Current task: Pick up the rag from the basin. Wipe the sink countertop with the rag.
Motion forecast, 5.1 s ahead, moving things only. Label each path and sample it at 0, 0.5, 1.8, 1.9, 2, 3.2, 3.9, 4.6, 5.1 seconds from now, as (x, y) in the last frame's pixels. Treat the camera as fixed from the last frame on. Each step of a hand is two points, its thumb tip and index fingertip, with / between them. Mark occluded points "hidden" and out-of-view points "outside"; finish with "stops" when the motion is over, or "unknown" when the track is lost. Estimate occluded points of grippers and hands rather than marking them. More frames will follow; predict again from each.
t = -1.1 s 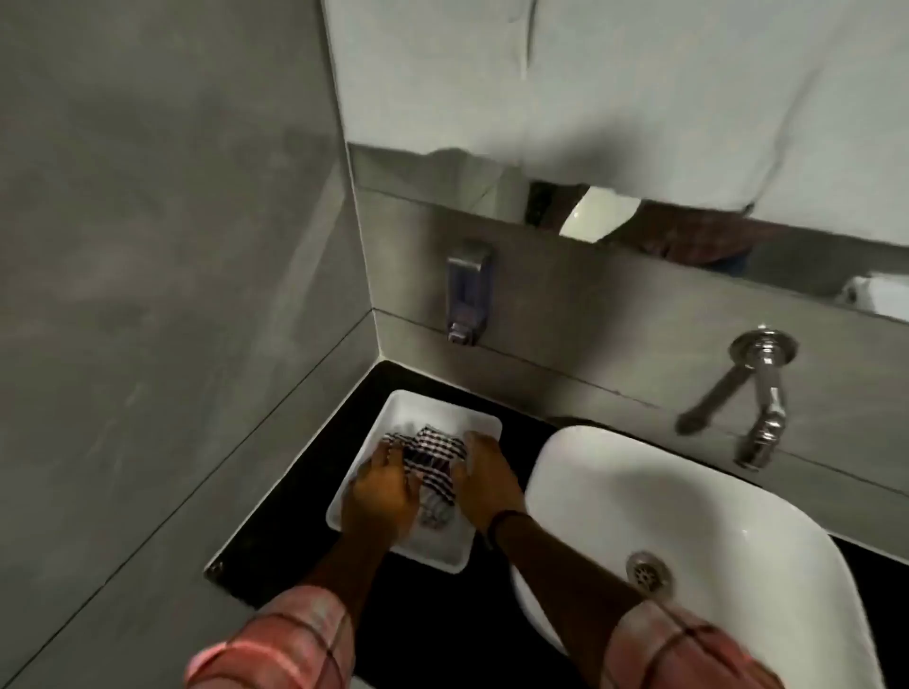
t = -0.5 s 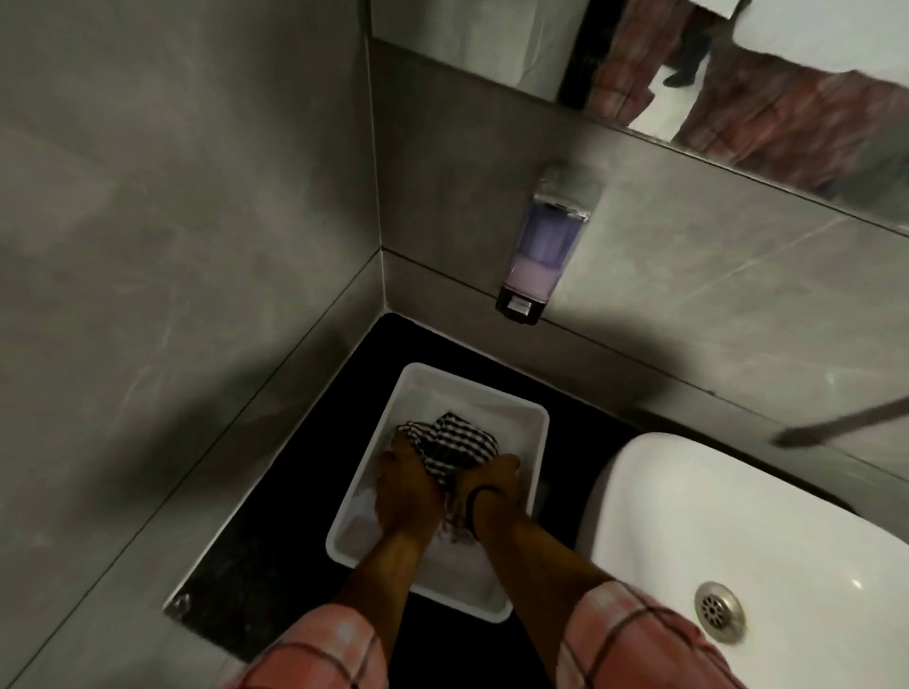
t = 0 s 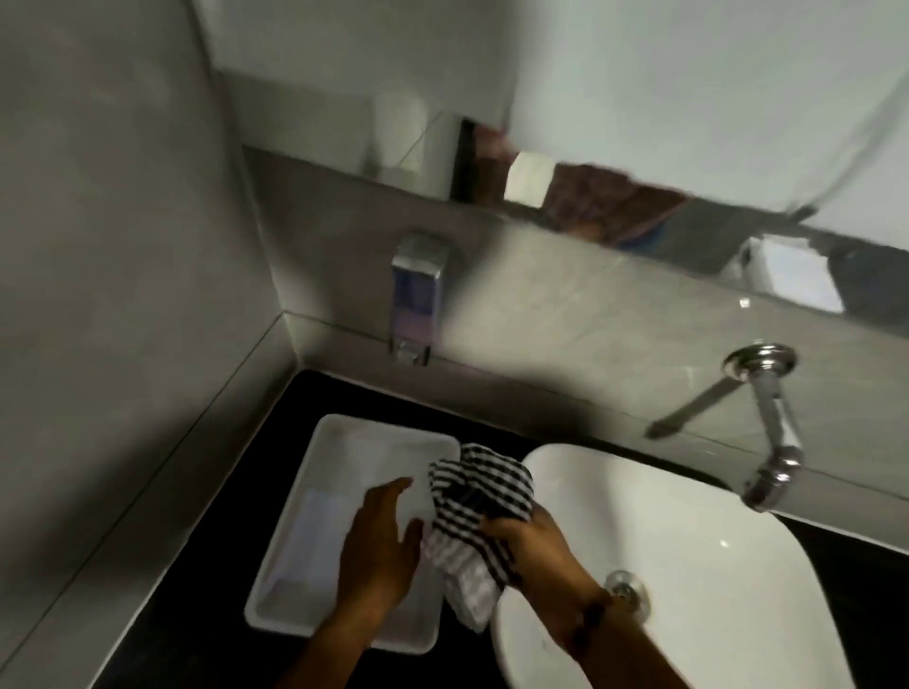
black and white checkered rag: (479, 523) outside (772, 381) (765, 392) (764, 394) (776, 368) (742, 372) (775, 373) (762, 385)
left hand: (416, 515)/(407, 476) (588, 538)/(536, 472) (611, 528)/(547, 484) (611, 529)/(545, 479) (609, 529)/(549, 480) (590, 538)/(535, 474) (590, 539)/(534, 472) (590, 538)/(528, 469) (591, 537)/(532, 475)
right hand: (478, 529)/(473, 485) outside (765, 370)/(765, 376) (770, 368)/(750, 377) (780, 367)/(742, 378) (777, 387)/(762, 390) (743, 414)/(735, 404) (779, 402)/(772, 396) (755, 367)/(737, 376)

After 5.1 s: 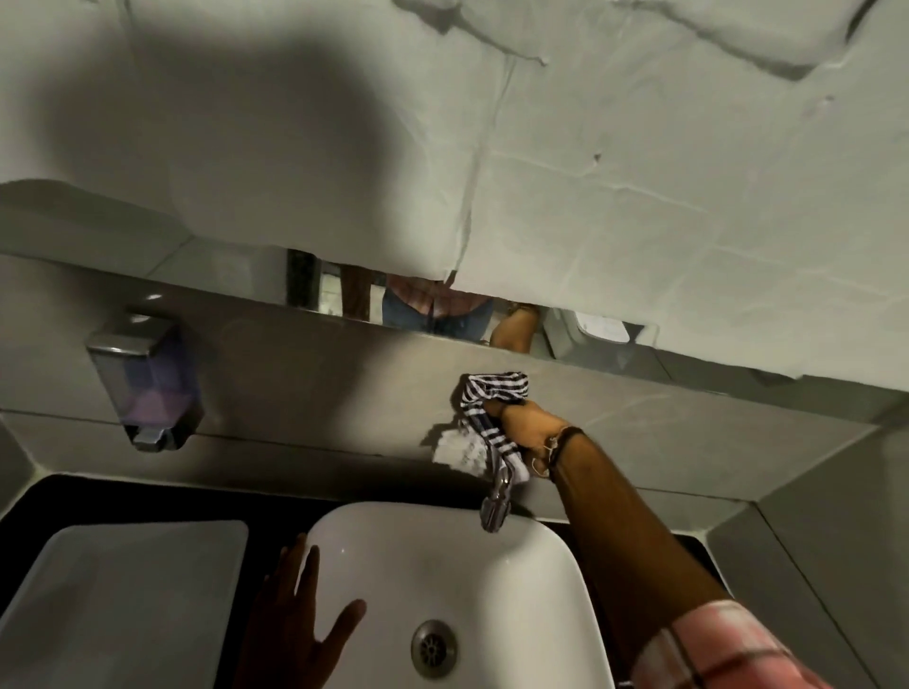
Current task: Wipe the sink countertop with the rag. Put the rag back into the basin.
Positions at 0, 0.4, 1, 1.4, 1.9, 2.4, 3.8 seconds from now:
black and white checkered rag: (486, 419) (491, 437) (483, 418) (499, 464) (496, 492) (498, 452) outside
left hand: (359, 600)/(315, 548) (358, 599)/(318, 544) (353, 601)/(313, 543) (353, 600)/(313, 544) (353, 600)/(314, 545) (355, 603)/(315, 542) outside
right hand: (474, 405)/(471, 414) (479, 446)/(475, 450) (476, 414)/(470, 423) (493, 478)/(488, 477) (485, 506)/(480, 508) (490, 465)/(501, 459) (237, 625)/(229, 633)

